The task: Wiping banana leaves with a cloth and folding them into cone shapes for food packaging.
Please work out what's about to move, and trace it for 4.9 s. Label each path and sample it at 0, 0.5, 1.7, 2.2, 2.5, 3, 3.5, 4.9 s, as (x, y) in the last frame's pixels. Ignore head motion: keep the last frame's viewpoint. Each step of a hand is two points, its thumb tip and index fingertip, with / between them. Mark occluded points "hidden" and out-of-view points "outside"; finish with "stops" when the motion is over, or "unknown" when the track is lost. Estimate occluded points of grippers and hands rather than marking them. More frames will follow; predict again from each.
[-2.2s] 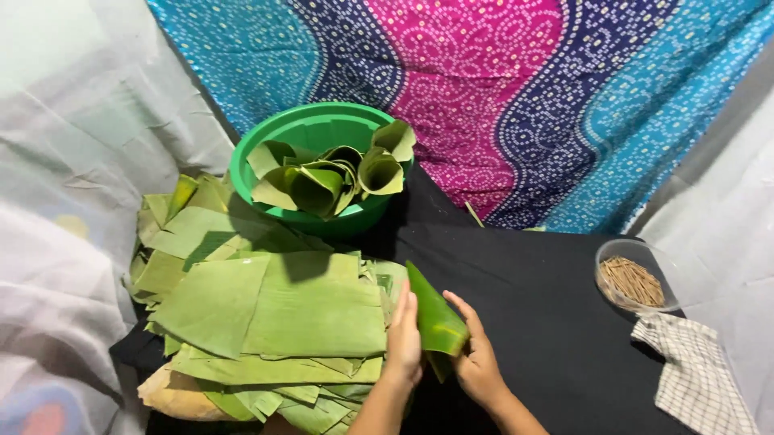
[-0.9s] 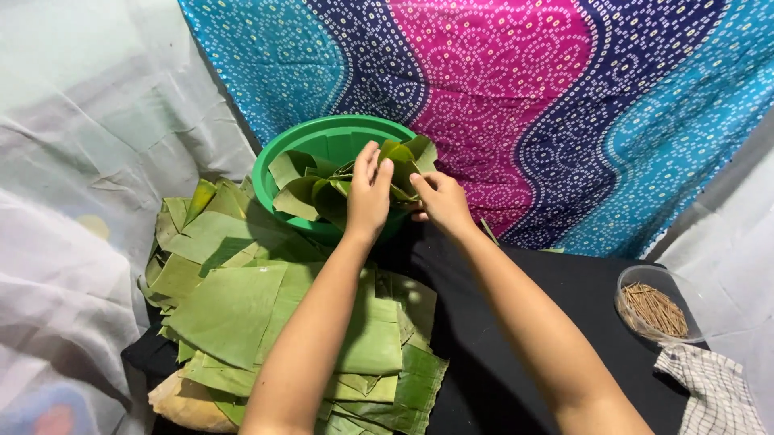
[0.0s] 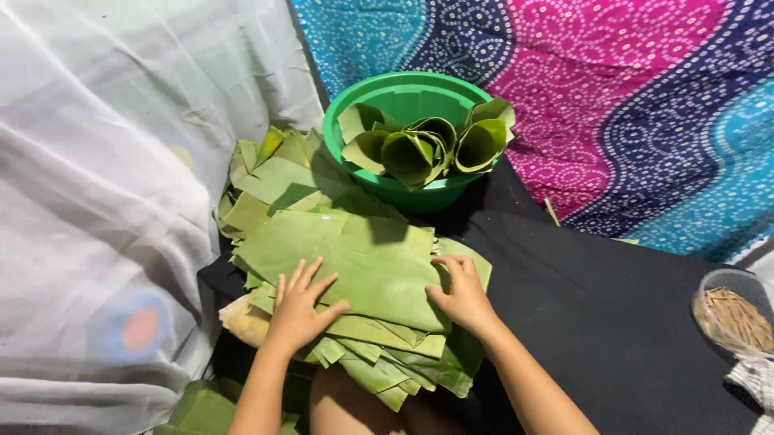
large glossy banana leaf sheet: (373, 268) (368, 242) (347, 249) stops
squarish banana leaf piece with a slit: hidden (385, 282) (409, 277) (553, 332) (561, 347) (577, 359) (590, 353) (625, 350)
left hand: (348, 306)/(336, 279) (330, 291)/(339, 269) (368, 297)/(361, 270) (504, 378)/(502, 334) (531, 398)/(535, 366) (531, 388)/(531, 349) (559, 370)/(556, 349) (539, 317)/(536, 298)
right hand: (427, 290)/(432, 260) (456, 237)/(447, 228) (438, 277)/(439, 259) (609, 334)/(597, 319) (607, 414)/(649, 369) outside/(640, 369) (603, 416)/(633, 382) (604, 407)/(612, 419)

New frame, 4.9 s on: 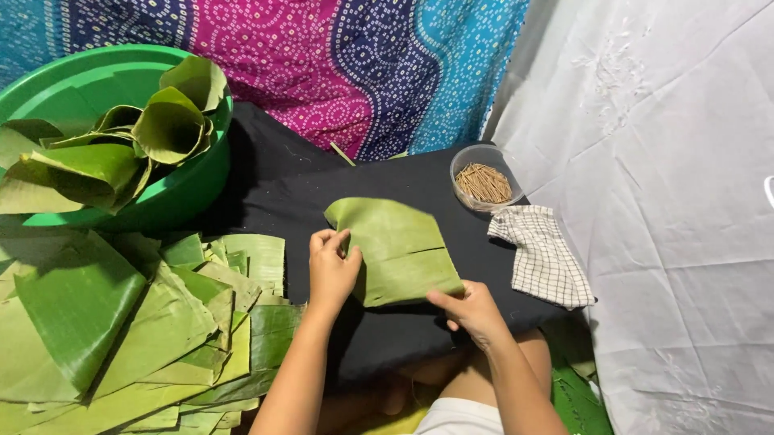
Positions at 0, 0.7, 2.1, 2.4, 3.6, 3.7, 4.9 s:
squarish banana leaf piece with a slit: (393, 253) (387, 251) (387, 251) (387, 251) (387, 251) (387, 251) (420, 269)
white checkered cloth: (542, 253) (542, 253) (397, 265) (415, 229) (412, 280) (434, 275) (509, 291)
left hand: (355, 250)/(347, 234) (385, 299)/(367, 264) (400, 333)/(359, 275) (392, 304)/(353, 259) (396, 327)/(343, 260) (398, 328)/(349, 262) (360, 282)/(361, 264)
right hand: (426, 294)/(436, 299) (493, 274)/(509, 281) (368, 274)/(371, 241) (391, 228)/(395, 206) (384, 287)/(388, 251) (408, 278)/(412, 249) (472, 244)/(471, 227)

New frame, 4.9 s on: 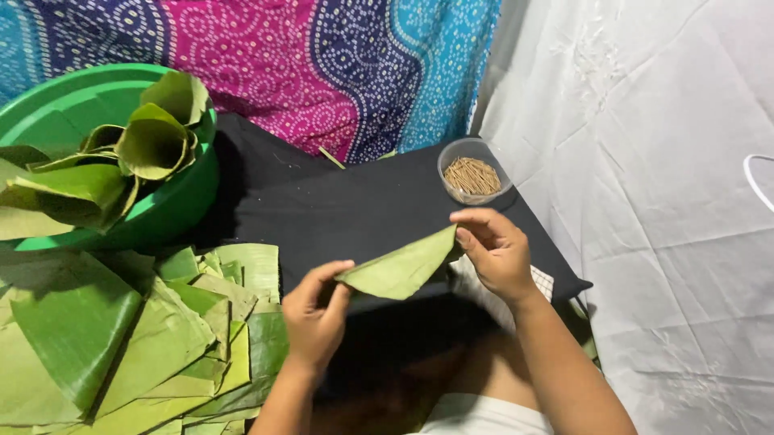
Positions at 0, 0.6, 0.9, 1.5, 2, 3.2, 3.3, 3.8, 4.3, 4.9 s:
squarish banana leaf piece with a slit: (402, 266) (385, 320) (388, 320) (386, 322) (388, 322) (389, 316) (389, 311) (378, 261) (368, 261) (368, 261)
white checkered cloth: (502, 288) (502, 288) (502, 288) (502, 288) (502, 288) (486, 283) (482, 279) (494, 233) (379, 268) (367, 250)
left hand: (348, 283)/(347, 265) (345, 265)/(340, 285) (373, 281)/(360, 284) (383, 294)/(366, 260) (385, 294)/(366, 260) (355, 303)/(352, 288) (359, 289)/(358, 279) (347, 258)/(338, 237) (333, 293)/(326, 267) (331, 296)/(328, 267)
right hand: (457, 238)/(455, 221) (405, 258)/(404, 237) (401, 249)/(398, 244) (400, 246)/(400, 238) (398, 249)/(398, 248) (475, 263)/(475, 262) (486, 251)/(484, 252) (534, 205)/(527, 195) (337, 284)/(331, 253) (331, 263)/(324, 243)

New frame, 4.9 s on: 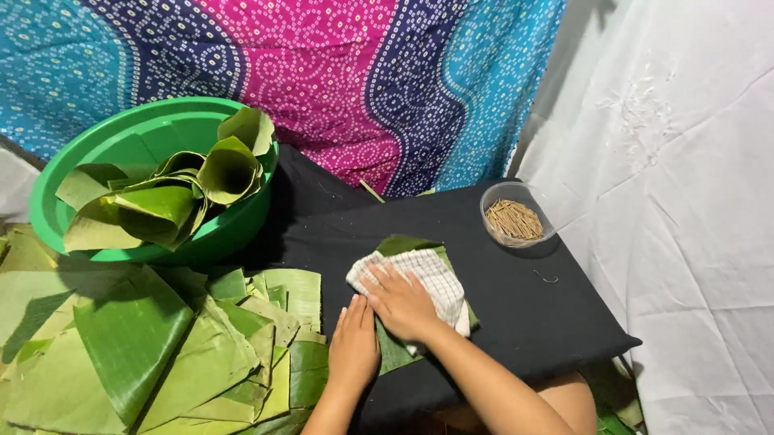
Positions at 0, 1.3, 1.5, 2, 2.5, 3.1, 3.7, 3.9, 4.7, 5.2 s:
squarish banana leaf piece with a slit: (405, 296) (405, 296) (411, 306) (397, 307) (418, 330) (426, 323) (408, 336) (415, 326) (424, 363) (419, 341)
white checkered cloth: (417, 292) (536, 301) stops
left hand: (368, 331)/(367, 301) (384, 338)/(383, 325) (410, 353)/(411, 344) (347, 309)/(369, 298) (372, 358)/(394, 303) (393, 348)/(395, 335) (362, 342)/(338, 301) (391, 346)/(368, 296) (426, 400)/(424, 386) (396, 340)/(425, 364)
right hand: (371, 298)/(365, 276) (467, 277)/(457, 250) (435, 262)/(425, 244) (462, 334)/(442, 326) (471, 285)/(453, 311) (453, 294)/(450, 289) (436, 350)/(432, 337) (442, 350)/(443, 348) (454, 360)/(438, 358) (439, 368)/(418, 289)

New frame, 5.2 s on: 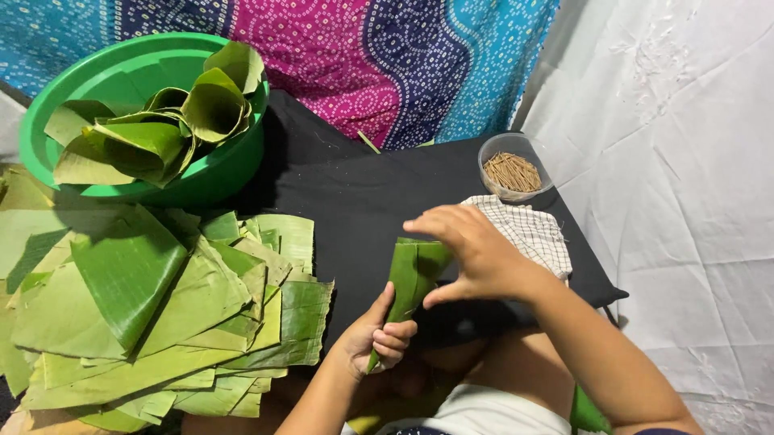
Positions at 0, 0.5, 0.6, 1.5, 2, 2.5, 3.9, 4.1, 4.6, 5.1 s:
squarish banana leaf piece with a slit: (409, 285) (418, 295) (418, 298) (435, 199) (460, 159) stops
left hand: (387, 284)/(414, 307) (401, 286)/(424, 308) (405, 286)/(427, 311) (414, 243)/(434, 253) (458, 196)/(465, 194) (458, 197)/(457, 189) (460, 206)/(457, 197) stops
right hand: (427, 306)/(408, 228) (438, 312)/(390, 255) (441, 313)/(393, 256) (538, 188)/(534, 173) (492, 197)/(494, 199) (494, 195)/(494, 194) (485, 184)/(488, 180) (486, 184)/(487, 181) (487, 184)/(490, 184) (482, 192)/(486, 190)

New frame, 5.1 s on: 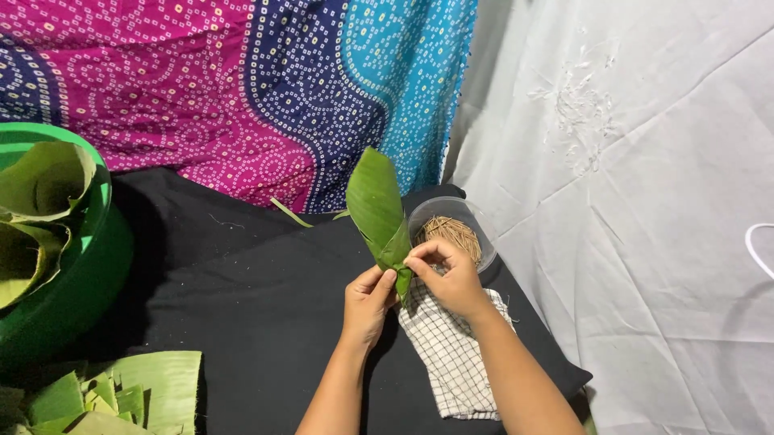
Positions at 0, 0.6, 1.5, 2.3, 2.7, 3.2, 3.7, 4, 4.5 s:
squarish banana leaf piece with a slit: (379, 216) (366, 220) (371, 224) (377, 216) (376, 217) (381, 232) (389, 216) (387, 217) (376, 223)
small wooden pin: hidden hidden hidden (408, 250) (408, 256) (405, 268) (408, 267) (405, 270) hidden
left hand: (391, 276)/(392, 262) (392, 269)/(381, 252) (396, 271)/(397, 261) (398, 271)/(398, 260) (399, 272)/(399, 262) (405, 279)/(403, 262) (399, 273)/(405, 269) (398, 275)/(403, 271) (418, 282)/(393, 253)
right hand: (408, 262)/(412, 259) (432, 248)/(434, 226) (437, 253)/(432, 260) (413, 253)/(417, 245) (413, 255)/(416, 252) (412, 265)/(415, 260) (415, 264)/(416, 262) (410, 270)/(414, 268) (408, 270)/(407, 264)

